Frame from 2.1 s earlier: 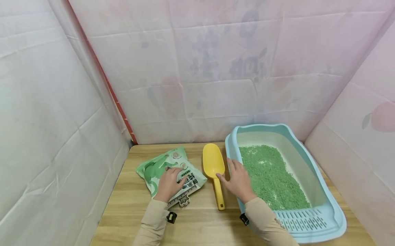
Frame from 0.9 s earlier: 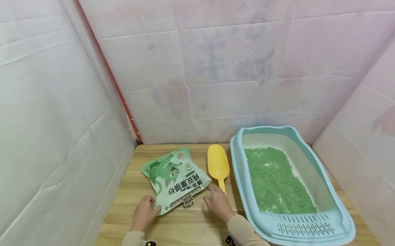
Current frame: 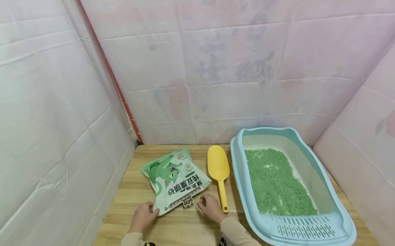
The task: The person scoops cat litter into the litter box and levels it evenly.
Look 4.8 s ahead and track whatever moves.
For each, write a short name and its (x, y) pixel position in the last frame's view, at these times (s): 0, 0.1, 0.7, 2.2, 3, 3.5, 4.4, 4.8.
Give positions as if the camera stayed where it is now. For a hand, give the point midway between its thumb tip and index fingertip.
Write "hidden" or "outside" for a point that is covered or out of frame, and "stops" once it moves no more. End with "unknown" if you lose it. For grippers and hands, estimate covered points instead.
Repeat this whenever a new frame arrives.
long bag sealing clip: (186, 197) (186, 197) (185, 197) (185, 198) (187, 204) (187, 209) (188, 221) (189, 223)
right hand: (204, 205) (203, 205) (197, 206) (194, 206) (196, 212) (196, 217) (198, 228) (198, 232)

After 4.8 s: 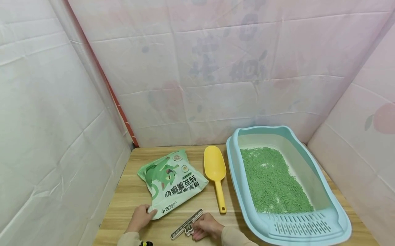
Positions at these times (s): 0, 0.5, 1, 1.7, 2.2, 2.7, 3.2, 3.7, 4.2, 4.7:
left hand: (159, 214) (159, 214) (158, 213) (161, 211) (167, 205) (175, 203) (180, 206) (183, 208) stops
right hand: (197, 234) (196, 236) (196, 237) (200, 228) (201, 217) (199, 207) (196, 202) (199, 207) stops

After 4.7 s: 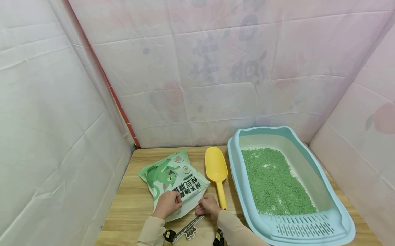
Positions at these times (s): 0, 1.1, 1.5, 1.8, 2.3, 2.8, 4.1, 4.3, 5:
left hand: (185, 207) (181, 189) (185, 180) stops
right hand: (203, 207) (206, 209) (211, 203) (213, 203) (215, 201) (222, 195) (226, 193) stops

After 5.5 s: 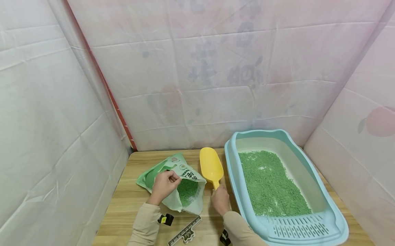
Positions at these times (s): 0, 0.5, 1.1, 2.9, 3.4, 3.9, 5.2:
yellow plastic scoop: (212, 172) (212, 171) (214, 168) (220, 177) (221, 184) (222, 192) (214, 203)
right hand: (222, 192) (224, 188) (228, 190) (244, 196) (247, 201) (251, 207) (241, 218)

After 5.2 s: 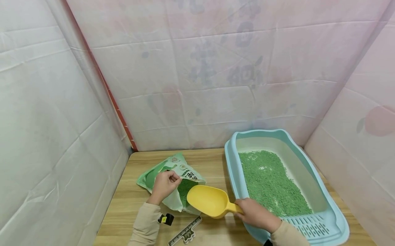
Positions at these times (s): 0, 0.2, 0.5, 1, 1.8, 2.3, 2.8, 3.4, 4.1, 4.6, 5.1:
yellow plastic scoop: (214, 203) (215, 202) (216, 201) (219, 192) (220, 194) (219, 195) (211, 192) (205, 189) (201, 188) (197, 187) (198, 190)
left hand: (186, 183) (186, 183) (188, 182) (194, 176) (194, 178) (194, 178) (194, 178) (194, 178) (190, 176) stops
right hand: (241, 218) (240, 218) (242, 215) (244, 206) (244, 204) (244, 205) (232, 202) (222, 202) (219, 200) (215, 200) (217, 207)

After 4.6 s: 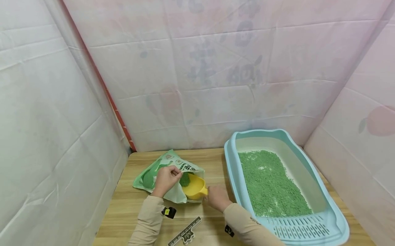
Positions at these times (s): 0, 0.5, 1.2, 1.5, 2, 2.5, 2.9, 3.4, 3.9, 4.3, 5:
yellow plastic scoop: (196, 187) (197, 191) (197, 191) (197, 190) (197, 190) (200, 190) (202, 191) (206, 193) (211, 194) (216, 195) (228, 183)
right hand: (214, 201) (216, 208) (218, 211) (218, 209) (215, 206) (222, 208) (226, 210) (233, 212) (242, 214) (249, 214) (261, 204)

